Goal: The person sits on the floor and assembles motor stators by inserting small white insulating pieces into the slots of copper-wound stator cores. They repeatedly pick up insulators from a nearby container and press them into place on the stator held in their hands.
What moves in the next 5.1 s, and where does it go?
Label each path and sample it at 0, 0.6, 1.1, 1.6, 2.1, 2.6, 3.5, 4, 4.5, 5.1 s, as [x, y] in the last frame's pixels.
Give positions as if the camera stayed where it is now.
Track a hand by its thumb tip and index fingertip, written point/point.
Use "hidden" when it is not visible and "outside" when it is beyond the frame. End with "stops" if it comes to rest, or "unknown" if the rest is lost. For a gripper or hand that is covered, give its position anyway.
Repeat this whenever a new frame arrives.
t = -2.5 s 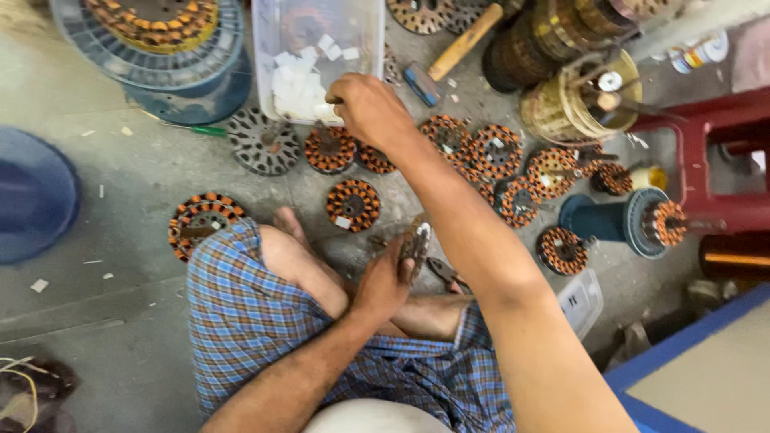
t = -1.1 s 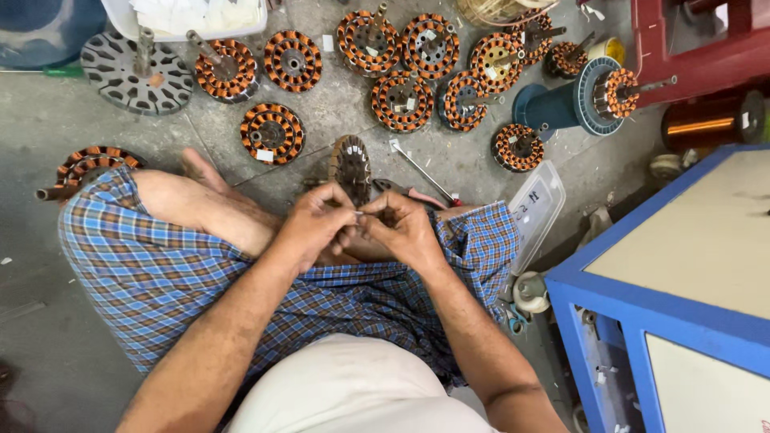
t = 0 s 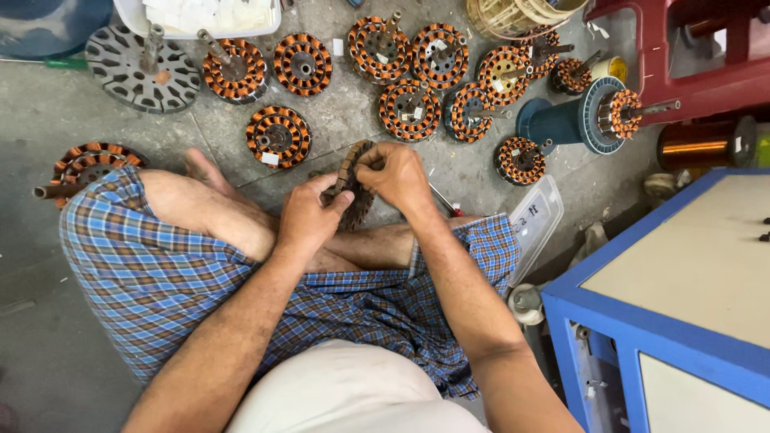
brown unwound stator core with shaft: [354, 186] [357, 187] [355, 188] [360, 189] [351, 179] [343, 169] [365, 183] [365, 183] [365, 183] [354, 194]
small white insulating piece: hidden hidden hidden hidden hidden hidden [344, 147] [382, 207] [367, 213] [359, 174]
left hand: [349, 195]/[338, 176] [353, 179]/[343, 167] [350, 181]/[343, 165] [351, 184]/[340, 166] [351, 176]/[336, 161] [345, 181]/[331, 149] [335, 165]/[336, 153] [376, 212]/[376, 206] [359, 213]/[354, 210] [346, 203]/[339, 182]
right hand: [360, 168]/[365, 166] [364, 174]/[365, 168] [359, 172]/[361, 167] [363, 178]/[362, 169] [357, 164]/[353, 148] [199, 12]/outside [352, 154]/[351, 151] [388, 212]/[388, 209] [373, 218]/[372, 206] [363, 176]/[362, 171]

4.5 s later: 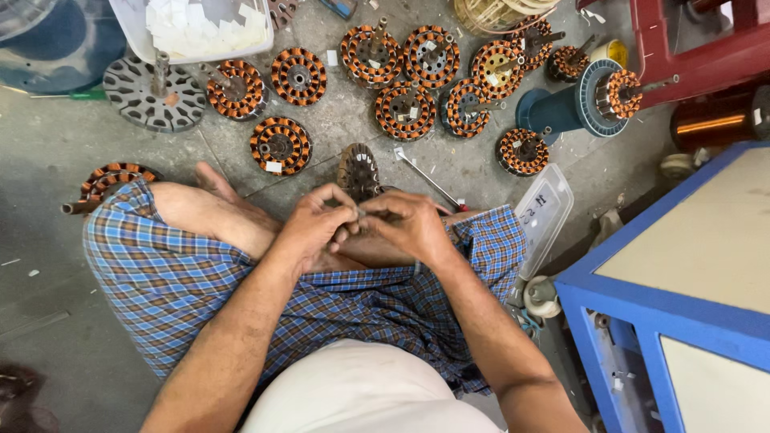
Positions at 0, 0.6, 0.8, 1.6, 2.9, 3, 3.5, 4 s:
brown unwound stator core with shaft: [357, 174] [343, 195] [347, 191] [347, 190] [352, 194] [352, 196] [355, 179] [354, 176]
small white insulating piece: [360, 214] [351, 177] hidden hidden hidden hidden hidden hidden
left hand: [353, 215]/[348, 212] [339, 205]/[331, 186] [340, 203]/[332, 185] [337, 205]/[329, 193] [339, 180]/[334, 171] [338, 182]/[335, 174] [343, 198]/[331, 172] [341, 177]/[328, 165]
right hand: [364, 219]/[363, 207] [354, 179]/[354, 174] [357, 175]/[357, 173] [351, 175]/[355, 173] [354, 187]/[356, 173] [353, 191]/[353, 176] [302, 91]/[296, 70] [190, 47]/[187, 30]

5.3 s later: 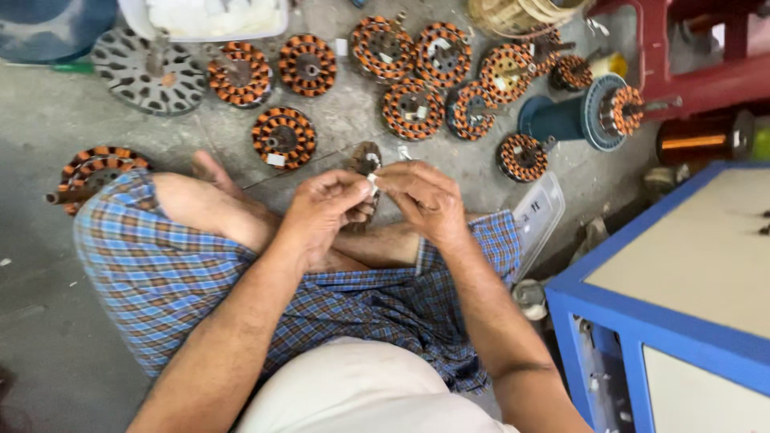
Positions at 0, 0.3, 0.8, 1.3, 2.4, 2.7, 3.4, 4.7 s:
brown unwound stator core with shaft: [365, 174] [365, 174] [365, 174] [362, 190] [364, 187] [365, 188] [364, 192] [372, 172]
small white insulating piece: [372, 182] [386, 196] [378, 217] [370, 168] [367, 168] [368, 174] hidden hidden
left hand: [363, 187]/[365, 186] [379, 202]/[380, 198] [374, 212]/[367, 209] [362, 185]/[354, 169] [354, 171]/[353, 170] [357, 174]/[353, 170] [358, 176]/[351, 168] [351, 155]/[335, 136]
right hand: [386, 190]/[382, 180] [391, 205]/[392, 198] [384, 231]/[383, 212] [373, 171]/[374, 166] [371, 174]/[372, 170] [371, 175]/[371, 169] [372, 186]/[373, 173] outside

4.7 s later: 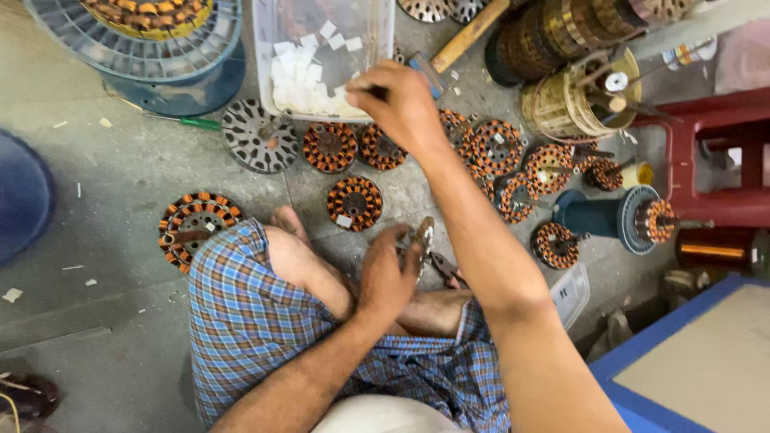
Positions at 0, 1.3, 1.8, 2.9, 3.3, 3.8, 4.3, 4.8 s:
brown unwound stator core with shaft: [420, 248] [417, 266] [410, 267] [407, 263] [409, 261] [410, 248] stops
small white insulating piece: [353, 79] [429, 266] hidden [415, 258] hidden hidden hidden hidden
left hand: [417, 242]/[404, 223] [418, 272]/[405, 257] [415, 274]/[410, 254] [412, 260]/[403, 254] [415, 257]/[401, 242] [414, 278]/[403, 247] [413, 251]/[401, 230] [413, 253]/[396, 231]
right hand: [351, 103]/[352, 89] [433, 273]/[434, 264] [425, 261]/[424, 255] [420, 255]/[420, 251] [429, 267]/[428, 250] [434, 197]/[431, 181] [314, 112]/[310, 95] [326, 87]/[320, 62]

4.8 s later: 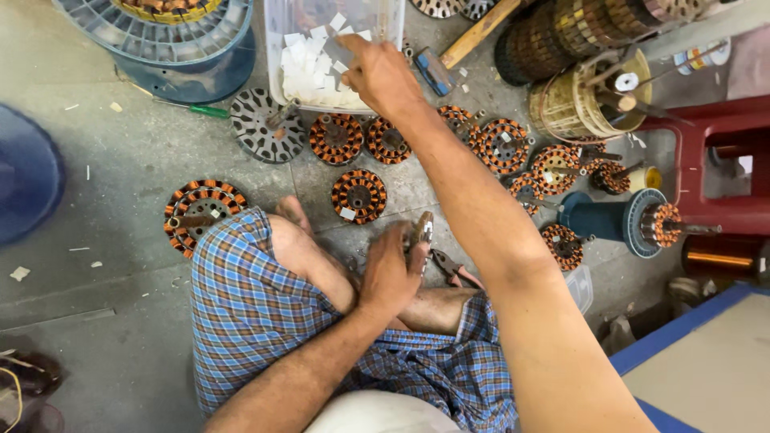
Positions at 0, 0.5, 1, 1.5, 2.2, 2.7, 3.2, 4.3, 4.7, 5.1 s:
brown unwound stator core with shaft: [421, 243] [424, 247] [424, 247] [424, 247] [418, 260] [420, 259] [420, 260] [422, 250] [424, 247] [421, 239]
small white insulating piece: [340, 67] [444, 267] [448, 298] [440, 288] [434, 264] [430, 249] [428, 253] hidden hidden hidden
left hand: [423, 244]/[407, 223] [432, 267]/[434, 261] [444, 301]/[446, 293] [432, 287]/[428, 285] [429, 269]/[423, 245] [425, 267]/[418, 244] [425, 271]/[418, 248] [424, 271]/[412, 243] [417, 269]/[413, 236] [422, 254]/[408, 225]
right hand: [345, 75]/[340, 50] [456, 278]/[450, 270] [452, 301]/[453, 294] [445, 298]/[446, 285] [434, 250]/[434, 247] [434, 256]/[440, 239] [432, 254]/[432, 248] [458, 202]/[457, 188] [355, 98]/[339, 82] [324, 103]/[330, 88]

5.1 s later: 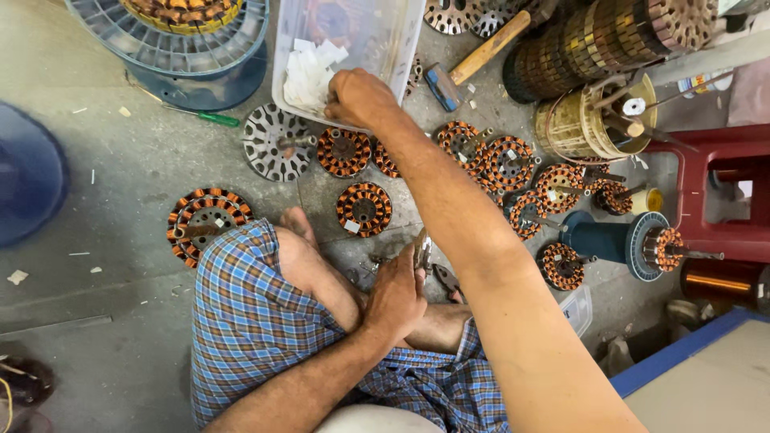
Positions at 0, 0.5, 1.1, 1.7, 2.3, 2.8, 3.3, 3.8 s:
brown unwound stator core with shaft: [421, 256] [425, 269] [439, 282] [439, 282] [424, 285] stops
small white insulating piece: hidden hidden [446, 319] [432, 325] hidden hidden [426, 278] hidden
left hand: [422, 272]/[409, 242] [421, 256]/[408, 239] [440, 319]/[442, 311] [431, 318]/[424, 316] [423, 294]/[417, 271] [420, 291]/[416, 269] [424, 291]/[420, 270] [427, 285]/[412, 260]
right hand: [330, 115]/[337, 100] [363, 92]/[367, 96] [452, 334]/[456, 320] [437, 339]/[439, 319] [429, 276]/[429, 267] [428, 274]/[431, 267] [430, 277]/[430, 272] [435, 278]/[436, 269]

